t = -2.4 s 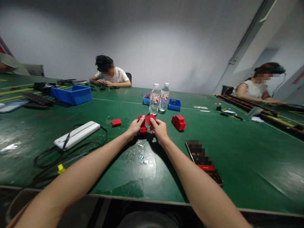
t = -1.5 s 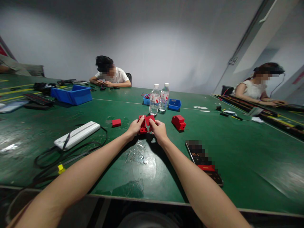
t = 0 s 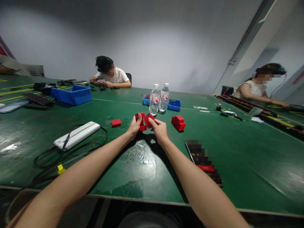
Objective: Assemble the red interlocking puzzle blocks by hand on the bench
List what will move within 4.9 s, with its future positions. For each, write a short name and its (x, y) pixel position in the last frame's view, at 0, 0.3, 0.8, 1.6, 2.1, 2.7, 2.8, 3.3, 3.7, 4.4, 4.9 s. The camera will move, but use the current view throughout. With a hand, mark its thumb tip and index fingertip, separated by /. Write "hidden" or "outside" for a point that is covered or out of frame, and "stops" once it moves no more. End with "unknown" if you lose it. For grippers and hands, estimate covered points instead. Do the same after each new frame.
left hand: (141, 113)/(142, 116) (147, 118)/(145, 117) (147, 118)/(144, 117) (147, 118)/(143, 116) (146, 117)/(141, 116) (145, 117)/(141, 114) (146, 118)/(140, 114) (145, 117)/(143, 117) (146, 117)/(144, 115) (144, 114)/(145, 115) (145, 115)/(148, 122)

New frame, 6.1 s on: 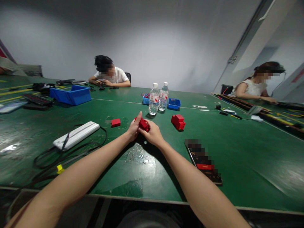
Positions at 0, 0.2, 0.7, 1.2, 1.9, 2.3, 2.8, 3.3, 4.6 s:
left hand: (140, 112)/(143, 121) (139, 112)/(144, 121) (140, 111)/(143, 120) (141, 114)/(147, 119) (138, 113)/(147, 119) (136, 113)/(146, 119) (134, 112)/(143, 118) (136, 112)/(144, 117) (141, 112)/(144, 117)
right hand: (139, 129)/(142, 120) (144, 125)/(143, 123) (153, 116)/(151, 121) (154, 116)/(151, 119) (153, 119)/(148, 119) (152, 119)/(149, 118) (150, 119)/(150, 117) (152, 114)/(152, 120) (147, 120)/(148, 126)

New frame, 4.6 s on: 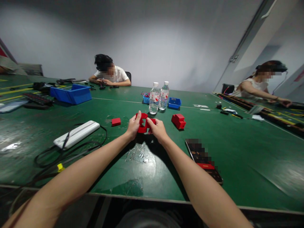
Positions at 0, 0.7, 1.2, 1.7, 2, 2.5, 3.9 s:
left hand: (141, 112)/(145, 117) (138, 111)/(146, 118) (137, 112)/(146, 117) (138, 111)/(145, 118) (146, 115)/(150, 121) (149, 118)/(149, 120) (130, 122)/(125, 119)
right hand: (147, 119)/(148, 125) (149, 118)/(149, 125) (149, 117)/(145, 123) (143, 119)/(143, 115) (142, 123)/(144, 116) (141, 123)/(144, 114) (146, 121)/(148, 119)

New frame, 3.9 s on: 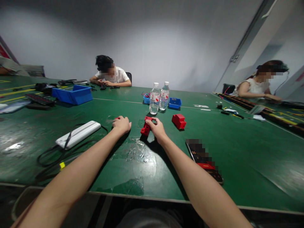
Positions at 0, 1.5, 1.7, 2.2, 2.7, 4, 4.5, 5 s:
red interlocking puzzle assembly: (147, 126) (139, 125) (140, 125) (140, 125) (140, 124) hidden (142, 126) (142, 125)
flat red puzzle block: (117, 120) (151, 126) (155, 123) (152, 125) (151, 123) (151, 121) (153, 120) (151, 119)
left hand: (131, 122)/(126, 119) (146, 118)/(140, 117) stops
right hand: (146, 121)/(149, 119) (147, 128)/(150, 122) (152, 118)/(152, 119) (152, 121)/(154, 118) (146, 124)/(152, 118) (148, 118)/(151, 119) (155, 116)/(152, 118) (153, 115)/(153, 118)

